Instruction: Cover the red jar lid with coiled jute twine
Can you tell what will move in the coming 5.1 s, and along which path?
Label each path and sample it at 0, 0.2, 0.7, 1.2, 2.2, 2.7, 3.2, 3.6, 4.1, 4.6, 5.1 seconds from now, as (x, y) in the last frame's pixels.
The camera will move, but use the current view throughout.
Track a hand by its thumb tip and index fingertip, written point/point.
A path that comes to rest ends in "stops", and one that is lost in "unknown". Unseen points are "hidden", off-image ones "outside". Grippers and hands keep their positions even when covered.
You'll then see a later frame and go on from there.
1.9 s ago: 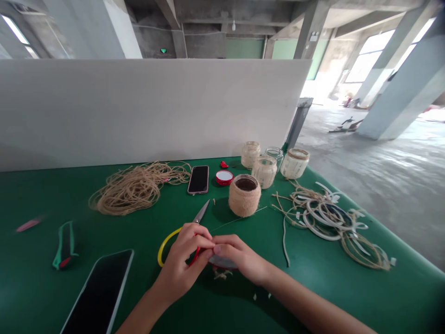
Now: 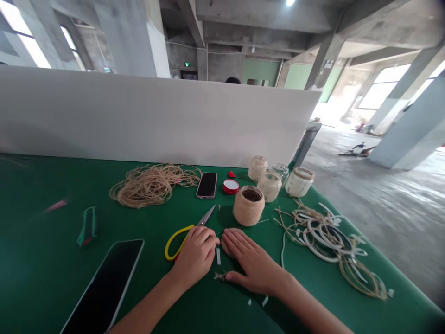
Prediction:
length of jute twine: (289, 227) (289, 227) (289, 227) (293, 228) (281, 242) (287, 219) (255, 249) (222, 267) (224, 267) (226, 265) (228, 263)
long white tape backing strip: hidden hidden hidden hidden (299, 263) (272, 251) (289, 222) (283, 221) stops
left hand: (213, 243)/(221, 246) (212, 241)/(220, 245) (219, 247)/(227, 238) (220, 246)/(227, 238) (228, 231)/(231, 232) (191, 195)/(195, 196) (194, 205)/(200, 205) (219, 223)/(224, 215) (222, 225)/(220, 237) stops
right hand: (227, 279)/(223, 237) (229, 275)/(224, 234) (232, 269)/(226, 235) (291, 226)/(288, 224) (239, 229)/(237, 232) (289, 218)/(289, 220) (291, 225)/(283, 215) (231, 222)/(225, 229) (221, 235)/(220, 243) (227, 235)/(219, 235) (231, 237)/(221, 234)

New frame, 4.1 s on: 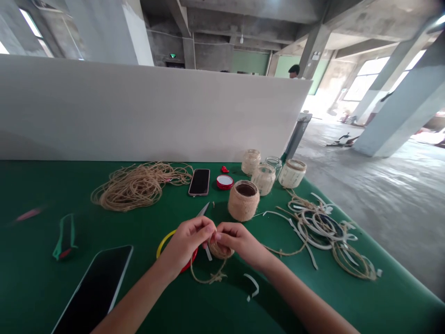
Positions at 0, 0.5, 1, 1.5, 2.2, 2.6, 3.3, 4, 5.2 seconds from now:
length of jute twine: (220, 270) (222, 265) (224, 263) (225, 266) (232, 264) (261, 243) stops
left hand: (216, 225)/(214, 237) (215, 230)/(214, 237) (216, 227)/(217, 235) (219, 230)/(221, 235) (218, 241)/(218, 249) (214, 231)/(214, 239) stops
right hand: (215, 235)/(215, 243) (222, 234)/(214, 235) (226, 236)/(215, 234) (224, 236)/(223, 242) (225, 236)/(226, 244) (222, 242)/(219, 250) (222, 243)/(221, 252) (221, 246)/(217, 253) (221, 243)/(213, 248)

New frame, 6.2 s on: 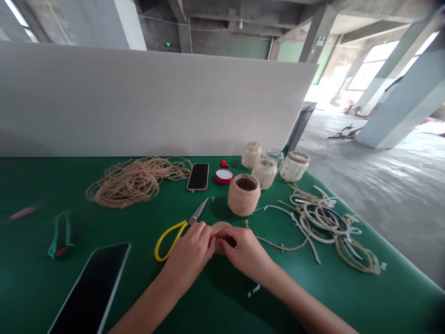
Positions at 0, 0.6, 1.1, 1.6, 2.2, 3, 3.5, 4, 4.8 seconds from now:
left hand: (211, 237)/(211, 244) (211, 222)/(210, 232) (217, 242)/(215, 250) (209, 224)/(210, 231) (214, 236)/(213, 245) (215, 236)/(214, 244) (210, 225)/(210, 234) (215, 238)/(213, 246) (214, 226)/(212, 236)
right hand: (223, 240)/(216, 246) (220, 242)/(216, 242) (225, 240)/(223, 248) (218, 245)/(210, 239) (224, 237)/(222, 241) (225, 234)/(221, 240) (217, 240)/(210, 249) (224, 236)/(222, 243) (219, 240)/(215, 236)

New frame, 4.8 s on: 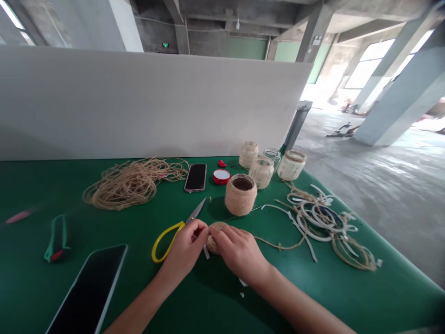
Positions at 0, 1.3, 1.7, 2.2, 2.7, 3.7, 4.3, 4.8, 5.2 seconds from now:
left hand: (211, 227)/(209, 236) (210, 233)/(212, 237) (207, 226)/(209, 229) (211, 247)/(211, 255) (207, 239)/(209, 244) (214, 231)/(218, 239) stops
right hand: (216, 240)/(211, 236) (219, 235)/(211, 237) (216, 238)/(210, 244) (220, 247)/(219, 252) (218, 239)/(218, 245) (218, 246)/(213, 240) (222, 239)/(218, 238) (221, 236)/(218, 234) (218, 236)/(217, 234)

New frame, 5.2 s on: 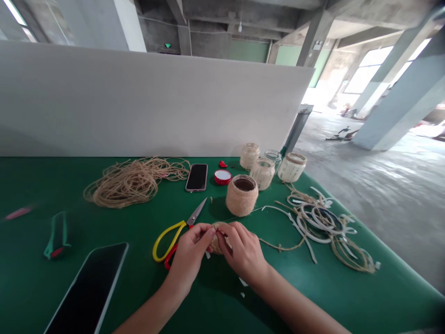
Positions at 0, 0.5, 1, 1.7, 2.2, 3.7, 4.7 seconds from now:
length of jute twine: (265, 242) (264, 241) (265, 242) (266, 243) (265, 243) (270, 244) (248, 241)
left hand: (217, 228)/(217, 236) (220, 234)/(217, 243) (223, 235)/(221, 233) (216, 233)/(217, 232) (219, 235)/(220, 233) (213, 226)/(214, 220) (220, 234)/(218, 210)
right hand: (220, 235)/(219, 233) (223, 235)/(223, 240) (229, 239)/(230, 244) (223, 239)/(223, 240) (224, 238)/(222, 242) (290, 207)/(289, 208) (245, 222)/(242, 226)

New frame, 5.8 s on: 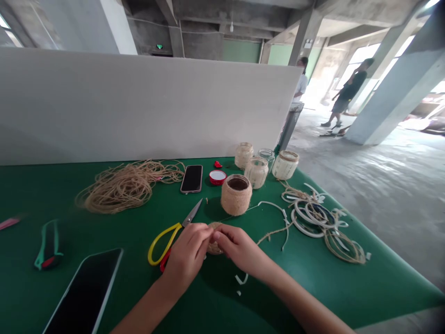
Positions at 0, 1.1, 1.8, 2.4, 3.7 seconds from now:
left hand: (208, 238)/(214, 236) (211, 235)/(215, 230) (214, 240)/(219, 223) (212, 236)/(217, 228) (212, 235)/(217, 228)
right hand: (216, 233)/(214, 245) (217, 234)/(212, 241) (219, 233)/(210, 240) (219, 232)/(209, 237) (218, 233)/(212, 239)

